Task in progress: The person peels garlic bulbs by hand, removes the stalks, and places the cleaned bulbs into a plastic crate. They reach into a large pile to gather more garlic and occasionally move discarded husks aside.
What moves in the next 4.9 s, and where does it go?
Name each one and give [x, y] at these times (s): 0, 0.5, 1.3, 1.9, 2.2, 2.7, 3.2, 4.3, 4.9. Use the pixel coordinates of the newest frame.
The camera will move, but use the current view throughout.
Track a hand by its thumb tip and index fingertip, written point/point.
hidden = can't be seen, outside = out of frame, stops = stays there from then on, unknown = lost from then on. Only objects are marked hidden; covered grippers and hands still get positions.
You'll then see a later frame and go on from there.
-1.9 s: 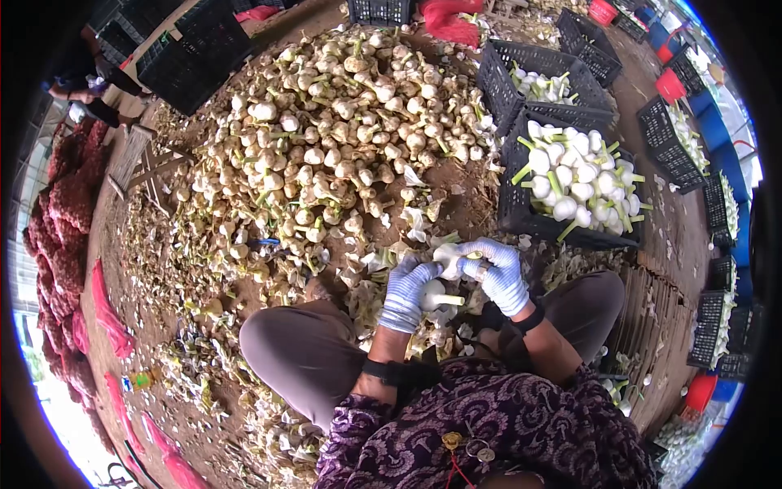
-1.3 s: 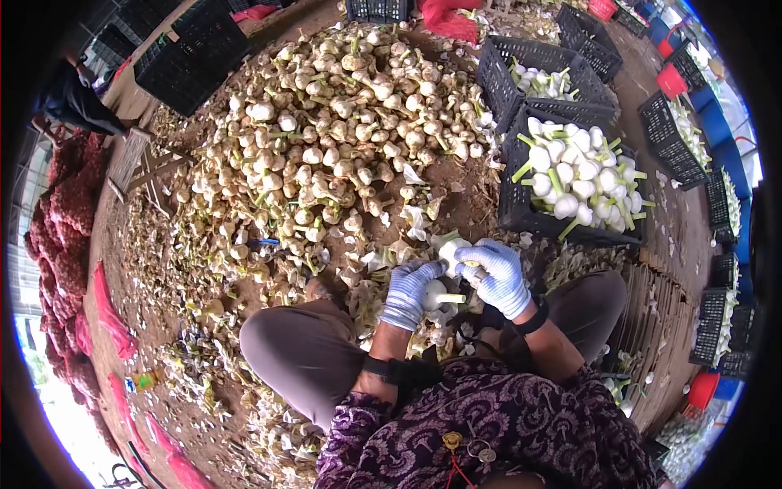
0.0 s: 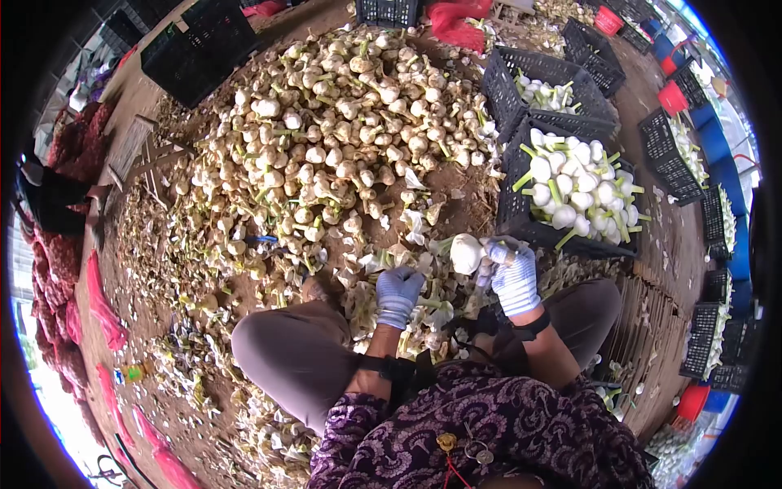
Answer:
peeled white garlic bulb with stalk: [436, 299] [438, 298] [440, 303] [433, 300] [429, 299] [422, 297] [454, 305] hidden hidden
large garlic bulb with short stalk: [466, 253] [457, 257] [457, 255] [473, 264] [466, 256] [454, 262] [422, 288] hidden hidden
left hand: [421, 275]/[421, 271] [445, 274]/[446, 271] [449, 274]/[450, 268] [408, 262]/[407, 263] [458, 285]/[453, 272] [419, 259]/[424, 261] [411, 255]/[418, 258] [422, 284]/[422, 277] [380, 273]/[376, 260]
right hand: [490, 251]/[485, 245] [463, 268]/[467, 262] [471, 261]/[473, 255] [500, 249]/[494, 256] [495, 243]/[493, 253] [482, 267]/[478, 257] [457, 294]/[447, 282] [430, 195]/[432, 185] [357, 231]/[345, 222]

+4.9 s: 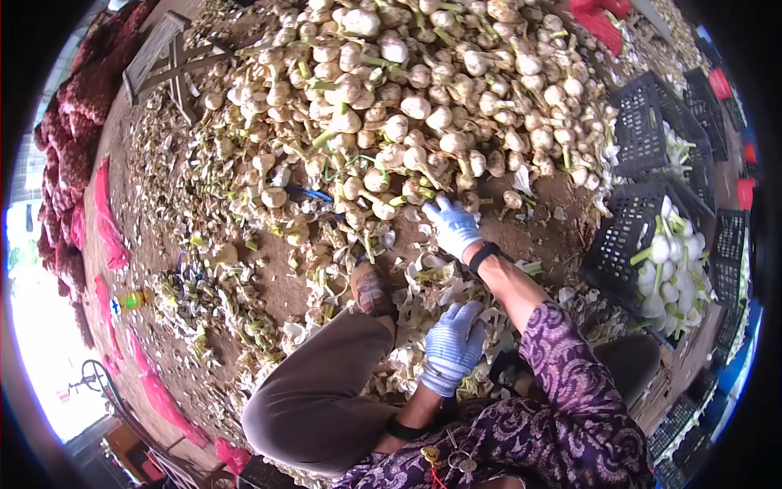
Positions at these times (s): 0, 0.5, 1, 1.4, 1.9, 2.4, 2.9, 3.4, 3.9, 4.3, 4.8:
garlic bulb with long green stalk: [415, 192] [477, 291] [486, 295] [493, 299] [503, 304] [491, 330] [487, 323] [514, 332] [539, 284] [465, 343] [463, 341]
small garlic bulb with green stalk: hidden hidden hidden hidden hidden hidden [514, 208] [514, 208] [514, 208] [514, 208] [486, 227]
left hand: [479, 323]/[479, 304] [486, 335]/[469, 285] [496, 374]/[494, 356] [486, 389]/[482, 366] [480, 415]/[477, 373] [485, 422]/[491, 381] [460, 369]/[497, 370] [464, 371]/[454, 355] [482, 380]/[481, 352] [470, 326]/[476, 326] [470, 313]/[468, 295]
right hand: [443, 225]/[431, 208] [498, 289]/[481, 287] [521, 295]/[499, 294] [512, 307]/[482, 304] [531, 336]/[526, 324] [522, 382]/[518, 375] [524, 349]/[527, 327] [550, 362]/[534, 358] [566, 309]/[558, 302] [511, 249]/[514, 238] [500, 223]/[493, 217]

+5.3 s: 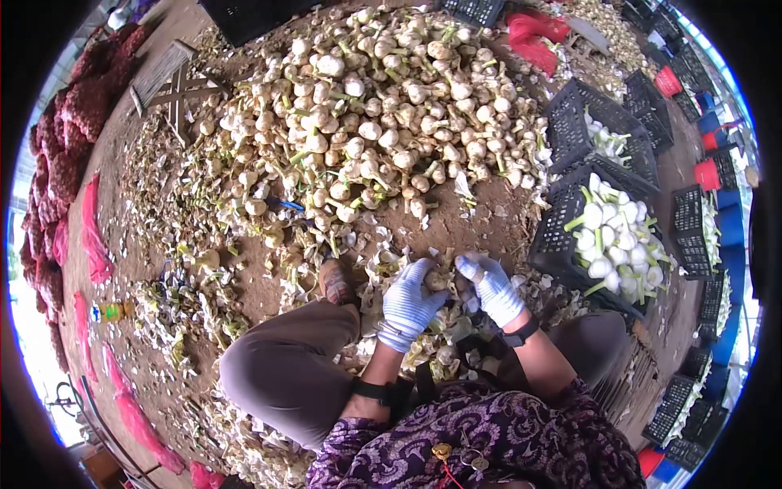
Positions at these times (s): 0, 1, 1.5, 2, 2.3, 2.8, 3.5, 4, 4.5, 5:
garlic bulb with long green stalk: [424, 312] [446, 335] [442, 340] [450, 335] [450, 335] [447, 330] [446, 325] [440, 333] [447, 335] [441, 361]
small garlic bulb with green stalk: [437, 280] [460, 305] [462, 313] [466, 300] [466, 303] [459, 290] [455, 288] [453, 294] [457, 299] [466, 325]
left hand: [445, 288]/[435, 262] [466, 319]/[458, 289] [461, 323]/[460, 295] [466, 317]/[463, 280] [468, 322]/[463, 282] [455, 299]/[454, 274] [448, 293]/[457, 275] [442, 304]/[456, 281] [453, 311]/[458, 282] [443, 340]/[471, 305]
right hand: [459, 258]/[454, 267] [483, 305]/[478, 274] [486, 317]/[473, 303] [487, 299]/[480, 284] [492, 296]/[481, 288] [480, 311]/[473, 298] [478, 306]/[478, 285] [491, 288]/[490, 269] [481, 303]/[479, 295] [492, 263]/[486, 255]

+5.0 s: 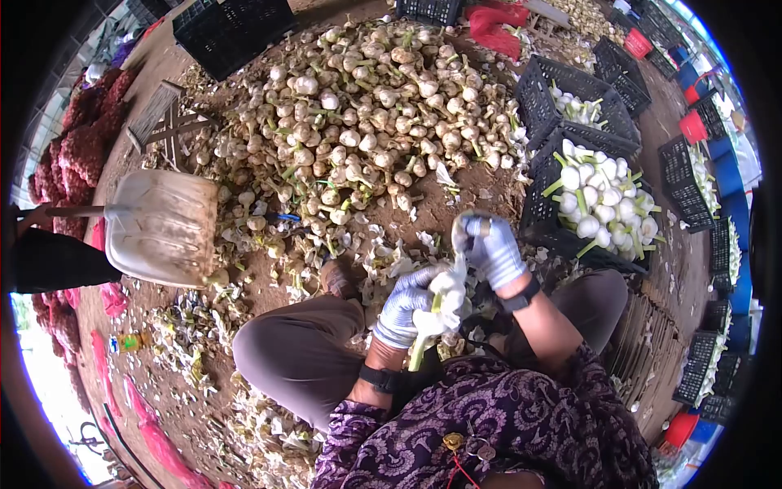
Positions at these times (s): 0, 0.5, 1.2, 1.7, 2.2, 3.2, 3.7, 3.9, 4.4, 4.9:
garlic bulb with long green stalk: [426, 323] [439, 309] [428, 300] [433, 306] [435, 332] [433, 298] [440, 303] [471, 255] hidden hidden
small garlic bulb with green stalk: [446, 286] [444, 265] [430, 259] [441, 262] [458, 251] [447, 261] [415, 277] [458, 229] hidden hidden
left hand: [424, 300]/[448, 267] [445, 283]/[442, 250] [433, 276]/[425, 248] [436, 273]/[429, 254] [453, 308]/[457, 288] [430, 271]/[434, 271] [390, 250]/[403, 248] [408, 249]/[416, 244] [265, 364]/[256, 332] [277, 252]/[260, 251]
right hand: [466, 229]/[459, 223] [468, 259]/[463, 248] [475, 243]/[473, 218] [461, 262]/[453, 249] [473, 245]/[466, 242] [468, 253]/[460, 246] [443, 285]/[432, 269] [487, 237]/[478, 225] [508, 113]/[499, 93] [355, 191]/[344, 179]

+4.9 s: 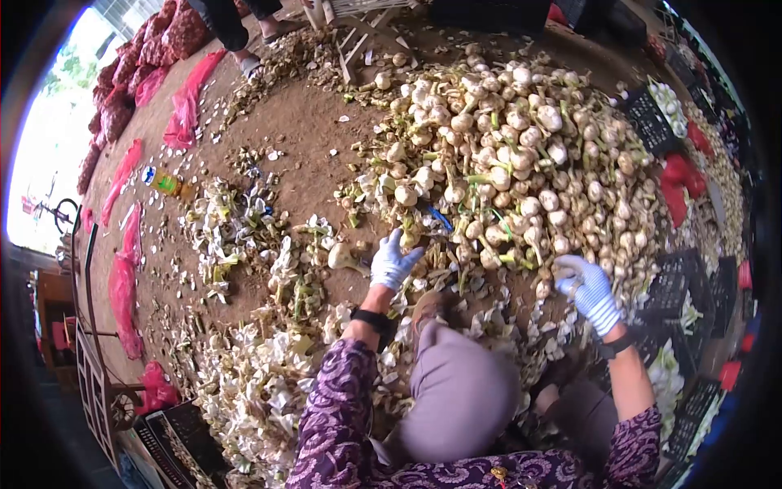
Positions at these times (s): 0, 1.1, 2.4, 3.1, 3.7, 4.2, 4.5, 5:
left hand: [419, 252]/[398, 232] [489, 215]/[488, 196] [417, 144]/[419, 136] [378, 198]/[375, 178] [349, 258]/[341, 241] [411, 277]/[407, 245] [407, 269]/[404, 260] [428, 283]/[433, 281]
right hand: [560, 284]/[556, 263] [508, 160]/[501, 143] [431, 123]/[435, 121] [438, 125]/[437, 119] [426, 204]/[408, 188] [464, 253]/[449, 235] [430, 238]/[426, 228] [478, 258]/[470, 252]

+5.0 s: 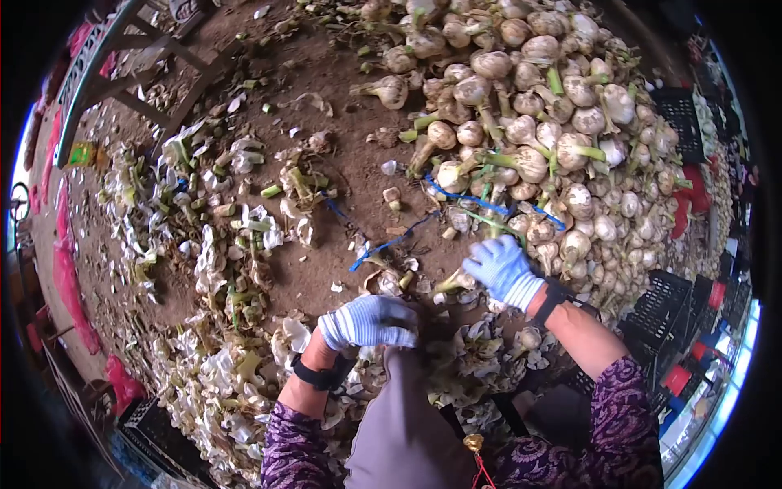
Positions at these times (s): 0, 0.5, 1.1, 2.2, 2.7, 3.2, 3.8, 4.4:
unpeeled brownish garlic bulb: [277, 258] [277, 258] [277, 258] [399, 329] [498, 301] hidden hidden hidden
left hand: [412, 332]/[418, 321] [482, 292]/[502, 277] [350, 290]/[360, 262] [407, 331]/[390, 301] [401, 314]/[386, 275] [216, 262]/[208, 250] [312, 243]/[305, 215] [493, 314]/[500, 297]
right hand: [479, 273]/[468, 264] [563, 273]/[565, 243] [518, 290]/[524, 260] [541, 285]/[542, 253] [561, 260]/[565, 237] [538, 268]/[540, 243] [550, 291]/[546, 270] [521, 316]/[519, 296]

